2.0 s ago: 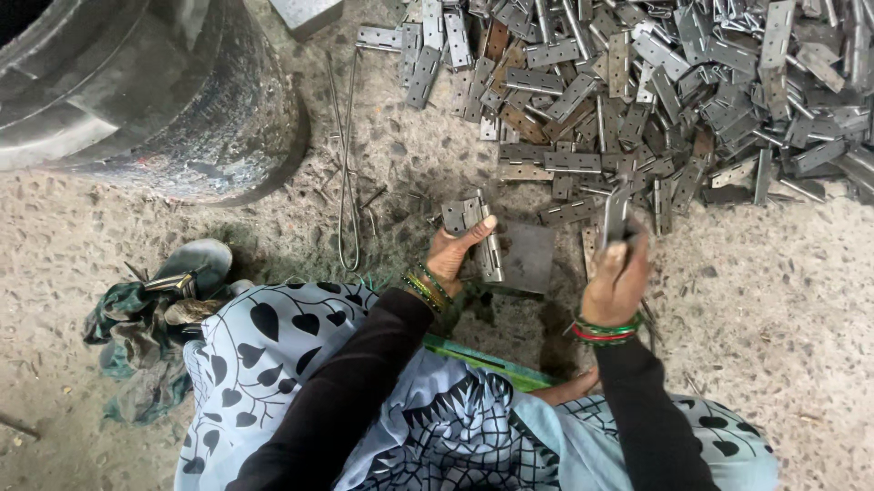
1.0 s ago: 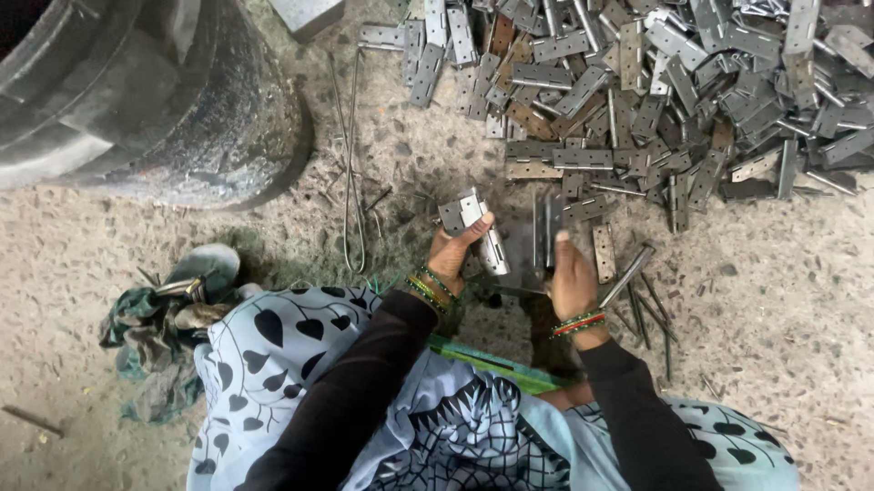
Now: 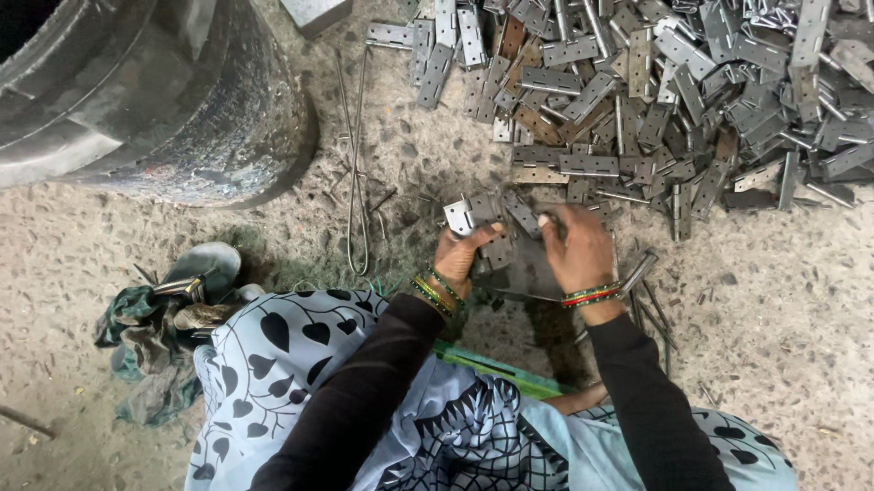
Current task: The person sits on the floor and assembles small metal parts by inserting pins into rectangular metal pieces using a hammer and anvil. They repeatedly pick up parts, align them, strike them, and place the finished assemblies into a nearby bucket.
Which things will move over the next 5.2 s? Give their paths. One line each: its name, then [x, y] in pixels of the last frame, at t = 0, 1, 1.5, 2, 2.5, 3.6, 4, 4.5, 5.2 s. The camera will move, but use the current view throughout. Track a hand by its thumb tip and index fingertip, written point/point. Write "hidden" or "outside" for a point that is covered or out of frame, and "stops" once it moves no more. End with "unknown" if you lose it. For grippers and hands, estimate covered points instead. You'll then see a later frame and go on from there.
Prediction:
shiny steel hinge: hidden [530, 194] [531, 198] [542, 246] [547, 237] hidden hidden hidden hidden
grey steel hinge: hidden hidden hidden hidden hidden hidden [623, 157] [544, 254] [541, 256]
left hand: [495, 230]/[494, 223] [493, 222]/[492, 221] [489, 222]/[486, 219] [492, 228]/[492, 226] [491, 218]/[486, 225] [475, 209]/[490, 212] [489, 209]/[497, 217] [501, 221]/[503, 219] [489, 216]/[468, 223]
right hand: [542, 226]/[543, 214] [545, 214]/[551, 177] [543, 202]/[548, 187] [554, 260]/[557, 227] [547, 247]/[565, 235] [588, 180]/[599, 152] [635, 181]/[649, 167] [555, 274]/[566, 244] [557, 258]/[565, 249]

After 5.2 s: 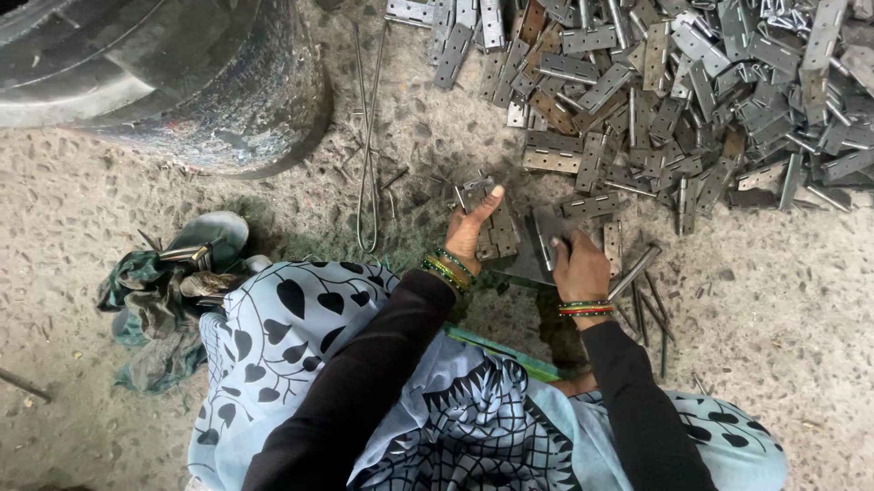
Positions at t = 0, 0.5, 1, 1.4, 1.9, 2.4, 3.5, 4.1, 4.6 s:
grey steel hinge: [544, 239] [512, 217] hidden hidden hidden hidden hidden hidden hidden
brownish steel hinge: [590, 162] [590, 162] [589, 151] [642, 196] [538, 209] [554, 214] hidden hidden hidden
dull steel hinge: [591, 206] [591, 206] [591, 206] [591, 206] [591, 206] [591, 206] [633, 158] [546, 236] [511, 241]
left hand: [497, 196]/[472, 205] [499, 204]/[508, 200] [502, 194]/[498, 189] [504, 197]/[499, 191] [514, 209]/[508, 202] [510, 210]/[504, 201] [506, 208]/[498, 196] [506, 207]/[499, 197] [519, 222]/[509, 204]
right hand: [559, 241]/[568, 232] [532, 224]/[545, 211] [575, 170]/[613, 156] [631, 229]/[636, 207] [548, 232]/[554, 223] [574, 220]/[564, 213] [626, 187]/[633, 175] [574, 237]/[577, 235] [516, 255]/[528, 223]

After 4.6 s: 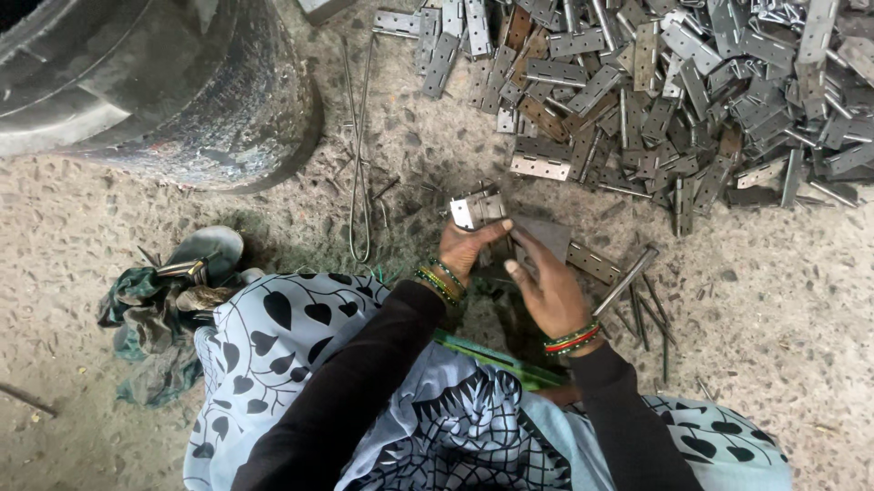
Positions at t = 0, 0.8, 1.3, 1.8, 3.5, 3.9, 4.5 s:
bundle of steel hinges: [481, 221] [511, 240] [511, 235] [522, 233] hidden hidden hidden
metal-handled hammer: [624, 282] [613, 295] [822, 277] [682, 265] [677, 310] stops
tan steel hinge: [593, 262] [593, 262] [593, 262] [593, 262] [583, 251] [608, 218] [508, 249]
left hand: [510, 226]/[501, 208] [526, 271]/[529, 221] [524, 262]/[529, 216] [531, 259]/[533, 215] unknown
right hand: [506, 260]/[518, 227] [604, 287]/[641, 287] [706, 294]/[703, 255] [641, 316]/[610, 310] [585, 285]/[611, 258] [605, 241]/[633, 239] [529, 278]/[530, 271]

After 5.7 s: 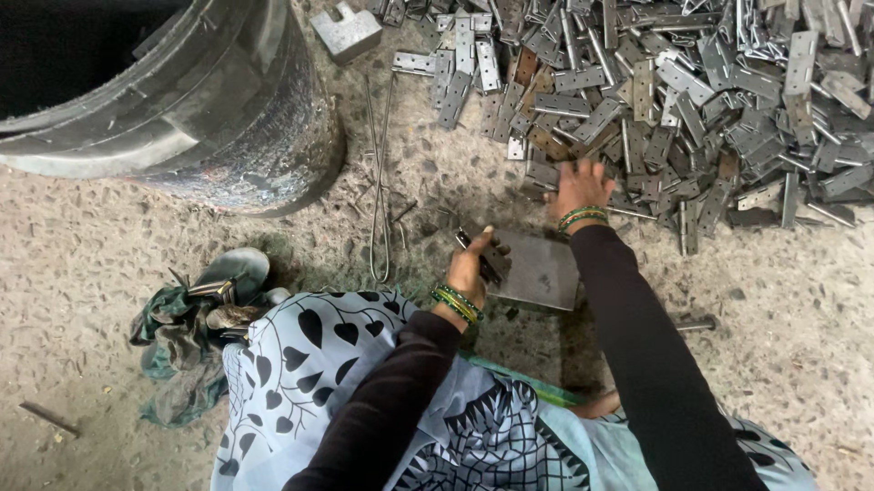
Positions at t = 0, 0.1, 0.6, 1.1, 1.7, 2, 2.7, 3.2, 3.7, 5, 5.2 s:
bundle of steel hinges: hidden hidden [481, 242] [485, 245] [480, 253] [493, 244] [495, 248] [493, 251] [490, 260] [496, 248] [492, 253]
shiny steel hinge: hidden hidden [559, 101] [605, 144] [564, 255] [503, 253] hidden hidden hidden hidden hidden
shiny steel hinge: hidden hidden hidden hidden hidden hidden [608, 174] [621, 271] [551, 266] hidden hidden
grey steel hinge: hidden hidden hidden hidden hidden hidden hidden hidden hidden [604, 252] [535, 263]
left hand: [488, 230]/[492, 236] [487, 225]/[491, 234] [493, 231]/[497, 228] [499, 230]/[503, 230] [500, 237]/[502, 244] [515, 242]/[515, 251] [510, 241]/[513, 242] [513, 242]/[513, 241] [514, 247]/[470, 251] [515, 252]/[514, 248] [518, 253]/[516, 248]
right hand: [554, 197]/[566, 169] [555, 195]/[570, 171] [563, 125]/[569, 99] [601, 176]/[617, 151] [566, 265]/[578, 251] [524, 276]/[526, 261] [620, 196]/[624, 177] [607, 261]/[602, 264] [569, 262]/[571, 264] [599, 252]/[594, 236] [559, 260]/[554, 274]

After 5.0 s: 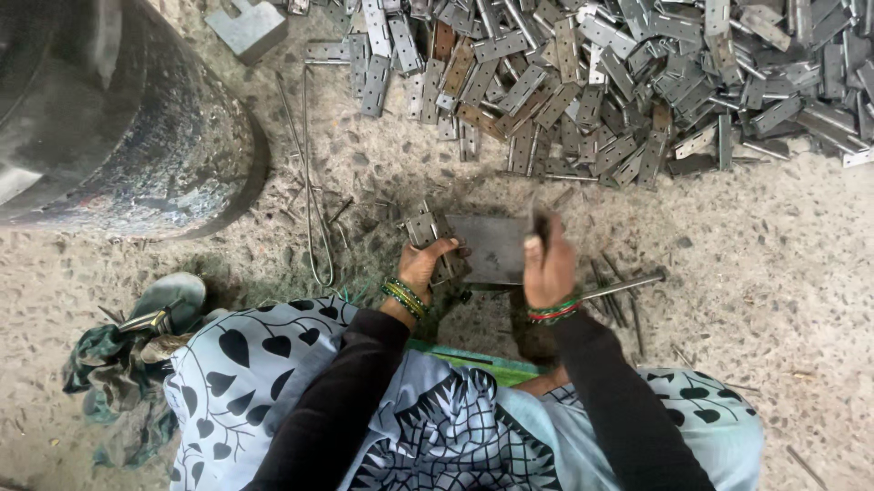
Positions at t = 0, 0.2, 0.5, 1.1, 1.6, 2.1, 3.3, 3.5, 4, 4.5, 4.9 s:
grey steel hinge: [541, 229] [480, 248] [488, 247] hidden hidden hidden hidden hidden hidden hidden hidden
dark steel hinge: hidden hidden hidden [612, 143] [596, 208] [509, 234] hidden hidden hidden hidden hidden
dull steel hinge: hidden hidden hidden hidden hidden [600, 196] [613, 183] [586, 205] [492, 230] [493, 218] hidden
right hand: [533, 230]/[532, 213] [501, 243]/[502, 256] [503, 235]/[511, 236] [593, 154]/[619, 146] [599, 195]/[594, 208] [524, 243]/[517, 258] [602, 202]/[628, 194] [593, 191]/[596, 198] [501, 223]/[498, 230] [495, 238]/[503, 239] [496, 203]/[500, 197]

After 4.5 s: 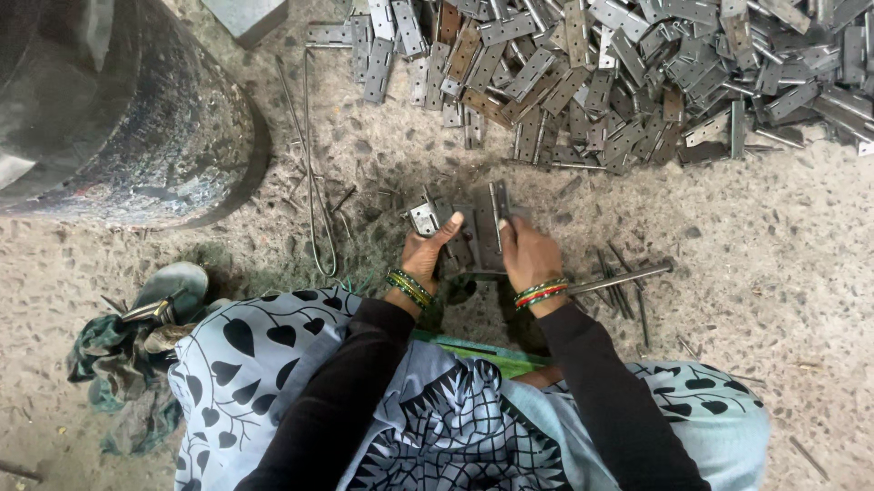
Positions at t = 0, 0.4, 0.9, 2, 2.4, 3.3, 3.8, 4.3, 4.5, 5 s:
metal-handled hammer: [620, 278] [620, 278] [620, 278] [620, 278] [620, 278] [620, 278] [620, 278] [620, 278] [620, 278] [575, 323]
bundle of steel hinges: [440, 233] [434, 227] [436, 229] [445, 235] [432, 223] [441, 234] [455, 234] [488, 223] stops
shiny steel hinge: hidden hidden [600, 94] [505, 235] [457, 231] hidden hidden hidden hidden hidden
brownish steel hinge: hidden hidden hidden [558, 189] [558, 189] [572, 168] [484, 226] hidden hidden hidden
left hand: [457, 221]/[454, 221] [451, 221]/[448, 220] [457, 224]/[455, 219] [460, 227]/[457, 224] [457, 220]/[453, 216] [460, 224]/[455, 220] [457, 229]/[473, 220] [506, 250]/[495, 201] [506, 255]/[499, 209] [506, 255]/[499, 209]
right hand: [502, 232]/[509, 232] [504, 195]/[507, 189] [588, 115]/[622, 105] [507, 246]/[510, 235] [462, 282]/[461, 247] [569, 185]/[578, 164] [493, 220]/[498, 205] [512, 234]/[524, 212] [569, 240]/[589, 222] [601, 256]/[608, 254]

